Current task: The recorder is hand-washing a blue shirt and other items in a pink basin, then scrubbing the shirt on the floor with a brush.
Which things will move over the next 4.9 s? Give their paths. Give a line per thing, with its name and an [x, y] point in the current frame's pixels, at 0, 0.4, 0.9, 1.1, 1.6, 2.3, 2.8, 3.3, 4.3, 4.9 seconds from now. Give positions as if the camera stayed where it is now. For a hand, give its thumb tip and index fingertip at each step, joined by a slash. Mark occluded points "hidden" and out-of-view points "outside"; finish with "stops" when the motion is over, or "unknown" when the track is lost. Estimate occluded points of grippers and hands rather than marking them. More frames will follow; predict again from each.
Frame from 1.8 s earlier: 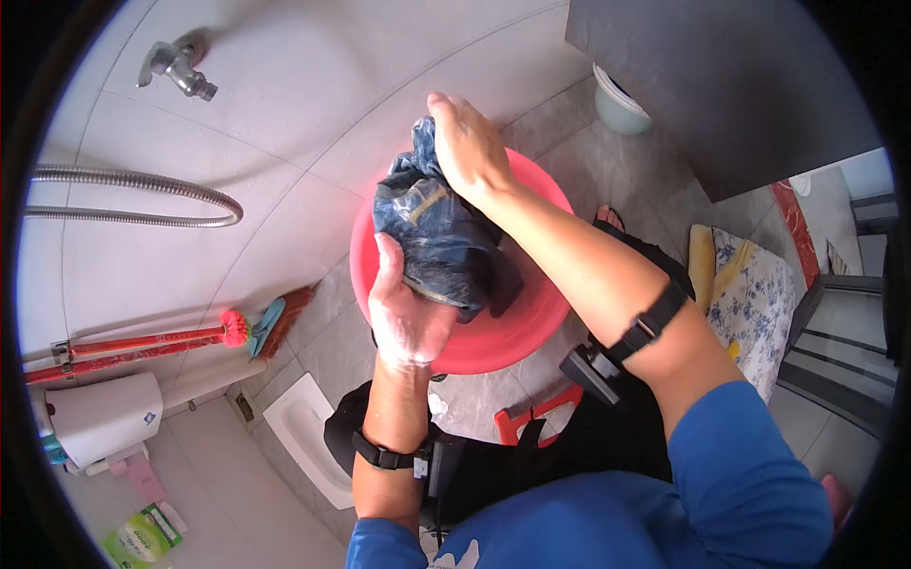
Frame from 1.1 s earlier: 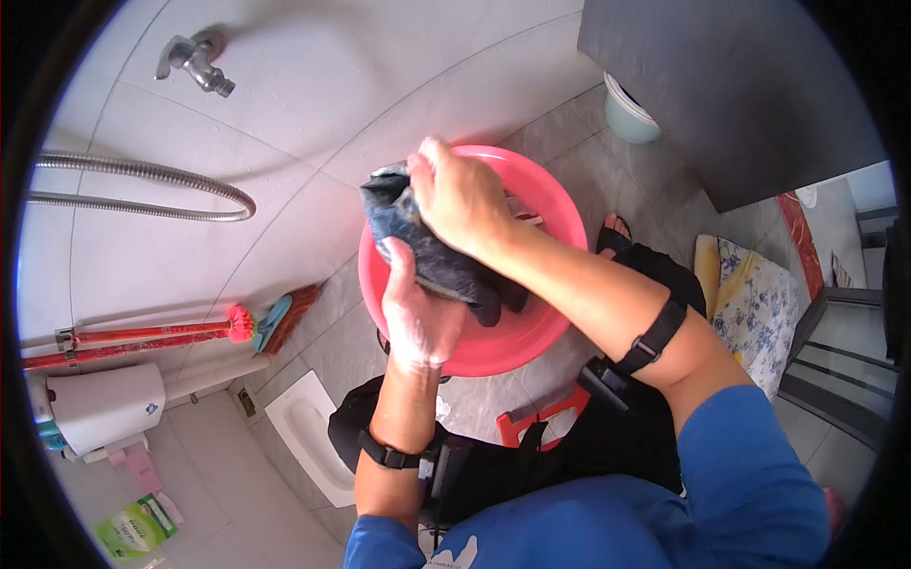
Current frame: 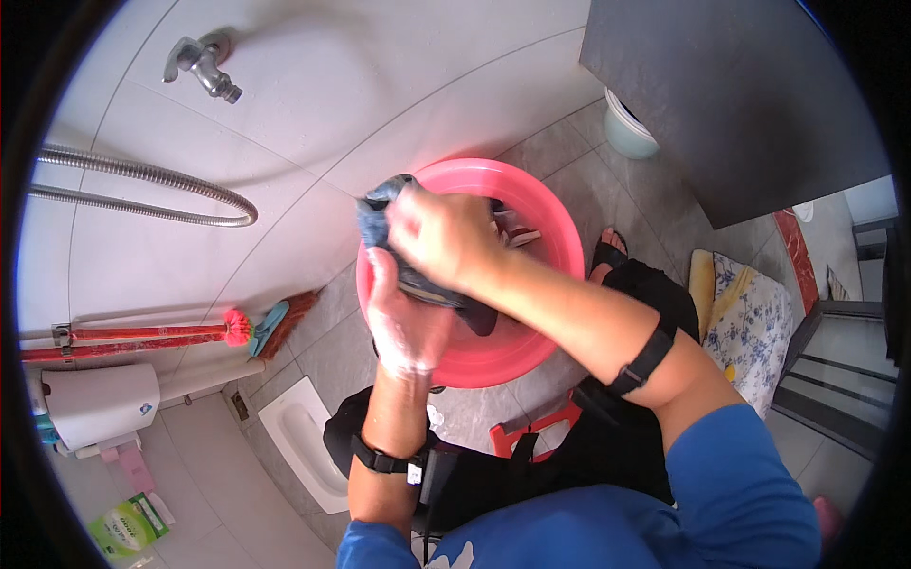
blue shirt: [424, 279] [464, 246] [452, 258] [436, 281] [491, 196] [469, 233] [487, 235] [547, 181] [735, 227] [644, 212]
left hand: [368, 250]/[405, 217] [392, 245]/[447, 212] [395, 239]/[436, 206] [383, 252]/[427, 221] [395, 229]/[446, 203] [381, 232]/[443, 200] [376, 228]/[439, 201] [416, 218]/[426, 197] [717, 60]/[701, 61] [634, 88]/[632, 82]
right hand: [392, 224]/[409, 222] [463, 124]/[458, 141] [414, 176]/[440, 197] [413, 182]/[432, 196] [482, 45]/[515, 63] [475, 161]/[476, 166] [563, 194]/[526, 151] unknown

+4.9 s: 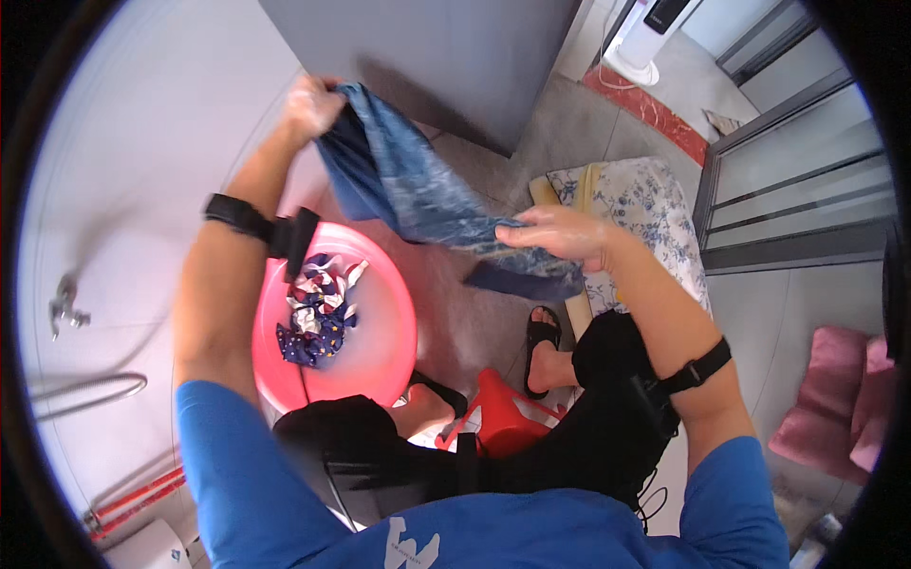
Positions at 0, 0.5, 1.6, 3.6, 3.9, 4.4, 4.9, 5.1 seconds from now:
blue shirt: [420, 192] [435, 228] [387, 102] [442, 238] stops
white long-handled scrub brush: hidden hidden hidden hidden hidden [291, 48] [336, 261] [359, 324]
left hand: [345, 95]/[349, 88] [356, 235]/[356, 213] [370, 158]/[369, 172] [300, 392]/[274, 391] [313, 395]/[287, 392] [310, 410]/[287, 408] [312, 401]/[277, 397] [310, 401]/[278, 396]
right hand: [506, 231]/[527, 224] [518, 283]/[526, 285] [487, 17]/outside [411, 326]/[417, 317] [292, 121]/[296, 101] unknown

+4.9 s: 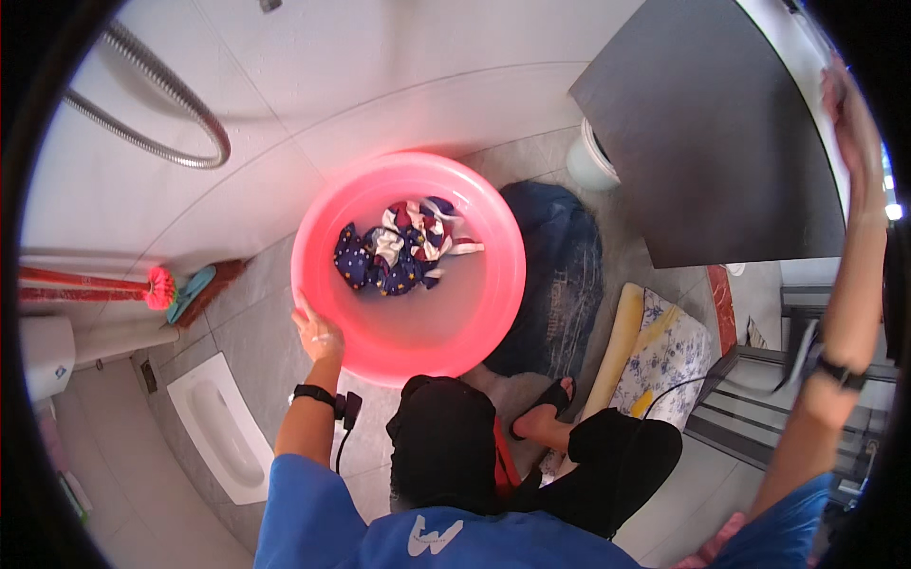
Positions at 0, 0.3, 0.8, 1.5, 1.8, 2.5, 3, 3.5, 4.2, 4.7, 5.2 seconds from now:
blue shirt: [555, 277] [555, 277] [555, 277] [555, 277] [541, 298] [552, 307] [580, 303] stops
pink plastic basin: [408, 269] [406, 270] [390, 274] [407, 272] stops
white long-handled scrub brush: [505, 249] [450, 297] [398, 326] [565, 335] [526, 372] [545, 318] [518, 361] [553, 304] [516, 367] [567, 298] [518, 368]
left hand: [321, 321]/[293, 293] [320, 320]/[293, 293] [301, 318]/[288, 290] [544, 383]/[548, 375] [513, 405]/[512, 403] [480, 395]/[465, 382] [480, 408]/[468, 382] [491, 425]/[511, 406] [475, 409]/[477, 406] stops

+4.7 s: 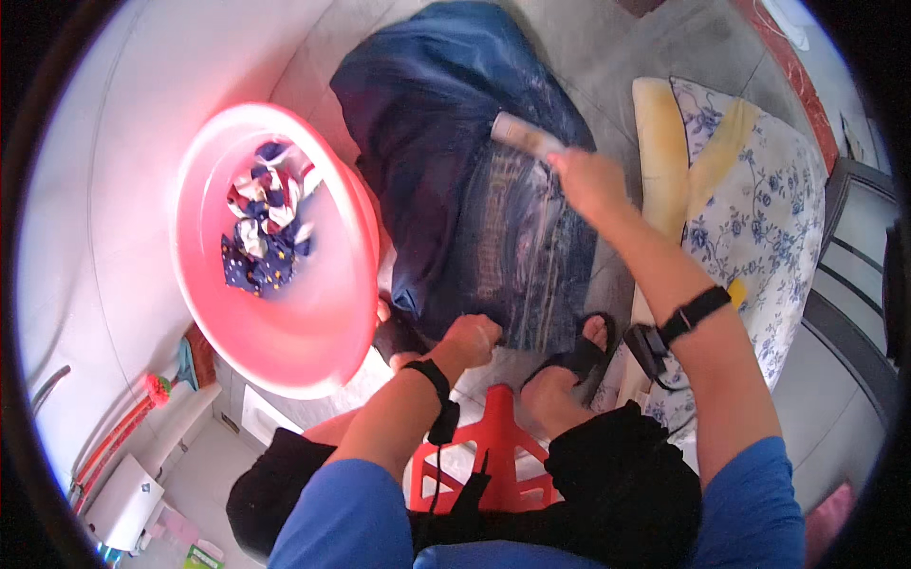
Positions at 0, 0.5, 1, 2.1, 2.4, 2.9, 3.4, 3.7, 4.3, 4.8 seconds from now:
white long-handled scrub brush: [538, 142] [505, 284] [518, 195] [495, 277] [476, 264] [513, 170] [535, 310] [542, 230] [566, 244] [559, 289]
left hand: [483, 350]/[486, 345] [483, 356]/[489, 346] [493, 348]/[494, 349] [498, 350]/[497, 350] [490, 351]/[491, 350] [495, 351]/[497, 350] [490, 353]/[492, 348] [488, 348]/[490, 346] [543, 337]/[546, 326] [496, 363]/[505, 350]
right hand: [546, 195]/[551, 196] [527, 282]/[535, 279] [529, 249]/[534, 248] [526, 268]/[533, 269] [509, 272]/[514, 270] [511, 288]/[524, 283] [557, 287]/[568, 282] [559, 257]/[570, 256] [576, 258]/[590, 271] [570, 310]/[589, 311]

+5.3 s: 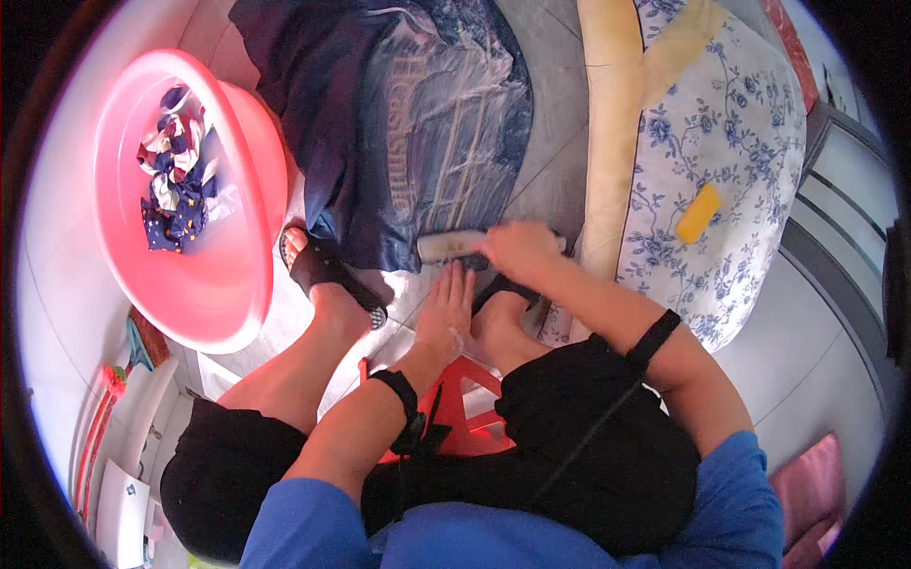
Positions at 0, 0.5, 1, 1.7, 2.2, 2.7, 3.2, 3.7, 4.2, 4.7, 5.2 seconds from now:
white long-handled scrub brush: [464, 245] [473, 215] [480, 201] [515, 135] [475, 235] [485, 175] [468, 257] [527, 174] [508, 140] [485, 176] [462, 226]
left hand: [465, 307]/[466, 269] [461, 262]/[464, 223] [454, 298]/[456, 262] [459, 302]/[460, 270] [464, 307]/[463, 272] [470, 310]/[466, 272] [482, 305]/[479, 270] [490, 302]/[487, 266] [495, 300]/[490, 265] [489, 303]/[485, 268] [488, 299]/[483, 266]
right hand: [488, 248]/[508, 242] [486, 222]/[507, 234] [500, 223]/[513, 220] [506, 239]/[512, 233] [500, 239]/[510, 238] [514, 190]/[528, 189] [490, 243]/[492, 237] [570, 162]/[576, 148] [533, 93]/[537, 89] [499, 128]/[510, 124] [466, 197]/[469, 189]

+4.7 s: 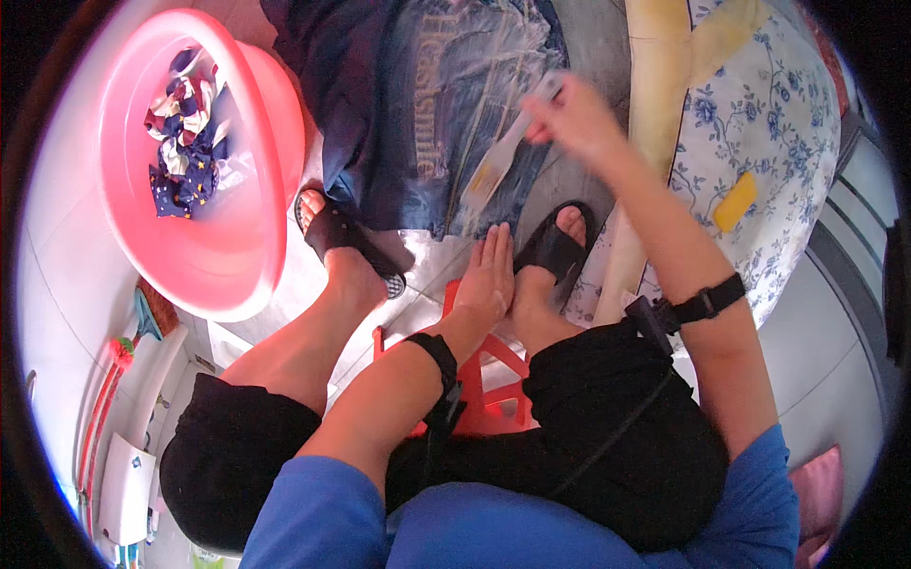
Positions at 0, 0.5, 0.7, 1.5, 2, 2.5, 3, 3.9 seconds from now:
white long-handled scrub brush: [508, 144] [483, 195] [506, 154] [491, 164] [482, 197] [542, 101] [537, 104] [477, 206]
right hand: [525, 94]/[535, 92] [487, 164]/[491, 157] [509, 124]/[518, 125] [485, 140]/[487, 140] [476, 174]/[475, 178] [556, 70]/[544, 73] [543, 83]/[533, 86] [480, 177]/[479, 179]

